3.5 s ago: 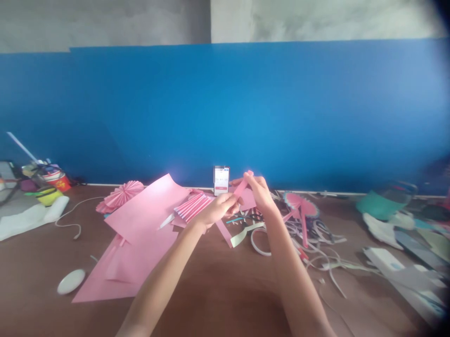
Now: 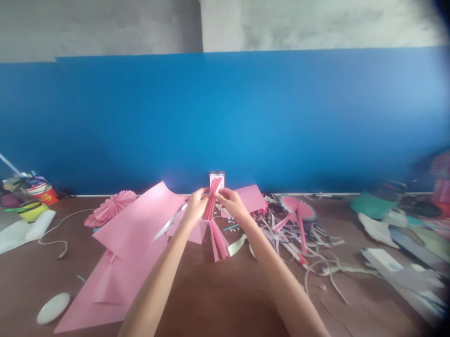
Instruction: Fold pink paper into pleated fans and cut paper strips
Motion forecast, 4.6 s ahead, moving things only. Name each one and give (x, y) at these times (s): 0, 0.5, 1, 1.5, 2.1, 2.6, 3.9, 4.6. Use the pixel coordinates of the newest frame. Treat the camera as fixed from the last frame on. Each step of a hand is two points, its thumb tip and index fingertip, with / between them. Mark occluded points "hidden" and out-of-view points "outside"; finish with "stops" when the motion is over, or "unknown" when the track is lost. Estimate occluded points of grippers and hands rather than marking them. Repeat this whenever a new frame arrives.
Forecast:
pleated pink paper fan: (212, 198) (219, 198) (218, 199) (219, 196) (212, 195) (192, 191) (256, 240) (211, 206)
white tape roll: (255, 248) (255, 248) (255, 248) (255, 248) (255, 248) (255, 248) (255, 248) (223, 196)
left hand: (213, 192)/(213, 190) (221, 198)/(221, 189) (220, 197)/(219, 189) (221, 197)/(219, 190) (214, 192)/(212, 184) (196, 189)/(196, 184) (251, 254)/(251, 241) (221, 202)/(219, 208)
right hand: (214, 192)/(214, 196) (218, 191)/(221, 196) (219, 191)/(223, 194) (217, 194)/(218, 195) (218, 199)/(214, 193) (232, 202)/(227, 199) (268, 191)/(266, 192) (232, 203)/(228, 189)

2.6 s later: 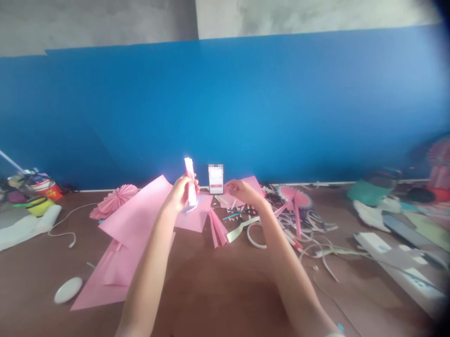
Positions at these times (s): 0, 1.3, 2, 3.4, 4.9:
pleated pink paper fan: (191, 183) (253, 227) (209, 196) (208, 191) (209, 189)
white tape roll: (258, 235) (258, 235) (219, 185) (220, 187) (220, 195)
left hand: (194, 180)/(195, 176) (249, 240)/(249, 229) (219, 192)/(217, 198) (222, 188)/(215, 197) (219, 193)/(214, 199)
right hand: (230, 193)/(226, 189) (265, 181)/(264, 182) (229, 192)/(225, 179) (230, 181)/(226, 169) (223, 187)/(220, 188)

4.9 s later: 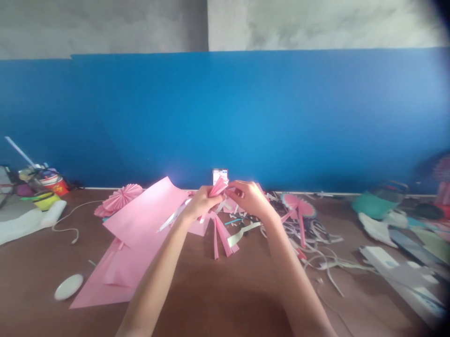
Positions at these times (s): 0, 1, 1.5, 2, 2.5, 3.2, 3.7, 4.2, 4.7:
right hand: (229, 191)/(225, 192) (230, 195)/(228, 195) (231, 196)/(231, 198) (234, 195)/(230, 200) (230, 195)/(229, 198) (237, 196)/(230, 199) (234, 196)/(229, 198) stops

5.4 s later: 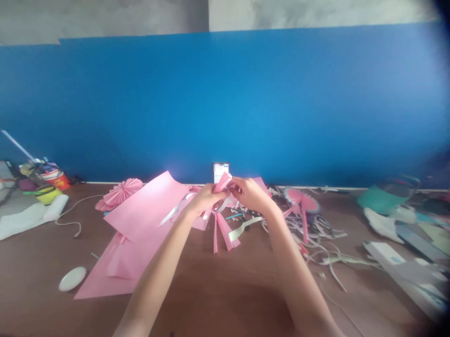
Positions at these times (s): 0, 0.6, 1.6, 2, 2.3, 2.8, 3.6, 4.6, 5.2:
pleated pink paper fan: (218, 189) (217, 189) (218, 189) (218, 190) (219, 191) (219, 191) hidden (211, 189) (208, 191)
white tape roll: (231, 196) (231, 196) (231, 195) (231, 195) (232, 194) (232, 195) (240, 195) stops
right hand: (233, 189)/(230, 192) (234, 189)/(228, 189) (237, 187)/(228, 187) (236, 186)/(228, 187) (239, 184)/(231, 185) (237, 191)/(228, 191) (242, 189)/(243, 188) (236, 189)/(235, 183) (236, 183)/(235, 183)

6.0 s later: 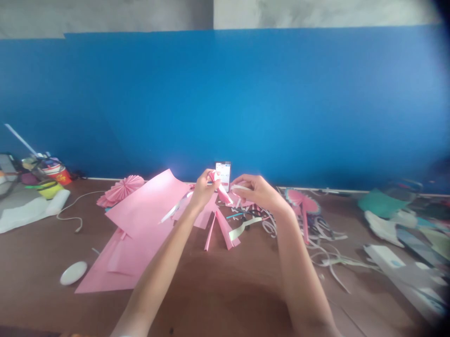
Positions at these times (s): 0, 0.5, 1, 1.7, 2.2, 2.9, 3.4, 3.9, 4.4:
pleated pink paper fan: (219, 188) (219, 185) (221, 187) (221, 187) (209, 182) (212, 204) (212, 210) stops
white tape roll: (242, 192) (234, 195) (230, 194) (232, 194) (233, 194) (239, 193) (237, 194) stops
left hand: (221, 180)/(217, 177) (221, 176)/(222, 180) (220, 174)/(229, 178) (220, 176)/(223, 179) (197, 172)/(202, 170) (217, 173)/(221, 176) (232, 185)/(232, 188) (231, 183)/(230, 188) (226, 181)/(226, 185)
right hand: (233, 190)/(233, 189) (226, 189)/(226, 188) (226, 183)/(228, 182) (227, 185)/(227, 183) (226, 186)/(228, 185) (234, 186)/(238, 184) (231, 190)/(233, 187) (231, 191)/(230, 183) (227, 189)/(230, 193)

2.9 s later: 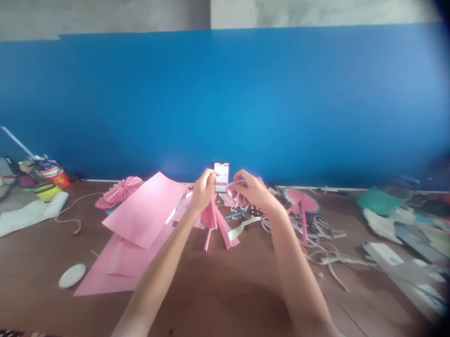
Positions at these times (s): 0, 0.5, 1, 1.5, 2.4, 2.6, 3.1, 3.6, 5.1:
pleated pink paper fan: (210, 204) (210, 210) (209, 210) (208, 209) (219, 205) (222, 205) (220, 189) stops
white tape roll: (237, 193) (235, 193) (234, 193) (232, 195) (245, 192) (247, 191) (235, 197) (228, 198) (227, 199)
left hand: (214, 173)/(218, 176) (230, 185)/(229, 188) (228, 183)/(228, 188) (224, 181)/(224, 185) unknown
right hand: (231, 186)/(235, 184) (229, 190)/(231, 187) (229, 191)/(228, 183) (224, 189)/(227, 193) (239, 176)/(237, 185) (242, 175)/(238, 184) (227, 179)/(225, 189) (221, 180)/(219, 190) (220, 181)/(218, 191)

